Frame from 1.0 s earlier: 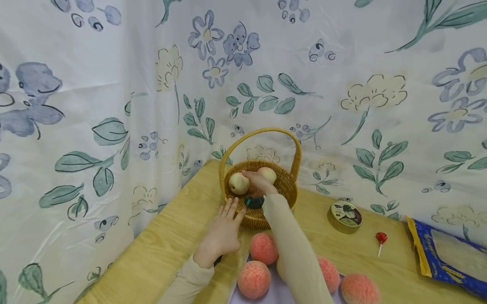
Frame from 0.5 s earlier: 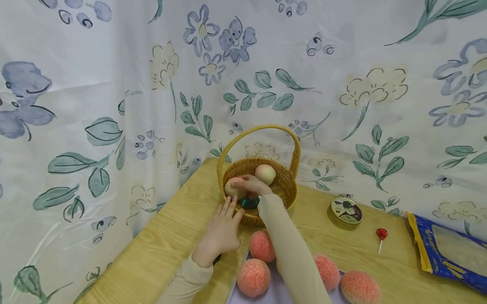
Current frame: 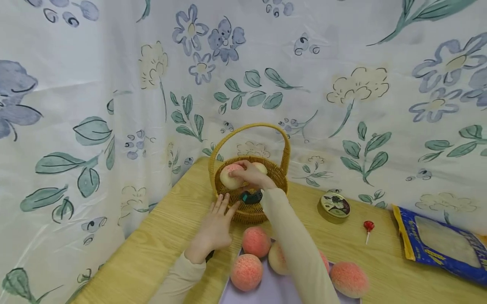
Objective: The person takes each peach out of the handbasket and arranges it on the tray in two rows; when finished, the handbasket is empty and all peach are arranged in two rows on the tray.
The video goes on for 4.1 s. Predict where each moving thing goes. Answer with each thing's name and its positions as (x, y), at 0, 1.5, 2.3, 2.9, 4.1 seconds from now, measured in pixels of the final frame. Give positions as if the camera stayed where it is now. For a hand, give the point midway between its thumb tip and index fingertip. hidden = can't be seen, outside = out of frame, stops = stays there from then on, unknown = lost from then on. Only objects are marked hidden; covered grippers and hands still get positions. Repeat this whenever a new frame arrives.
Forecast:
pink and cream peach: (232, 176) (279, 275) (273, 287) (275, 284) (275, 284)
right hand: (227, 169) (271, 275) (262, 288) (275, 255) (254, 161)

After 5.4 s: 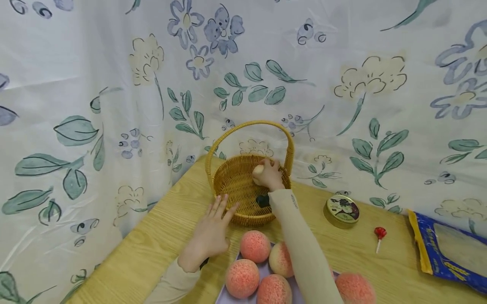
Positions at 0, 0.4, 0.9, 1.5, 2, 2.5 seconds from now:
pink and cream peach: (260, 174) (259, 178) (255, 172) (275, 189) (312, 236) (321, 284)
right hand: (252, 169) (251, 175) (246, 169) (264, 185) (299, 231) (306, 283)

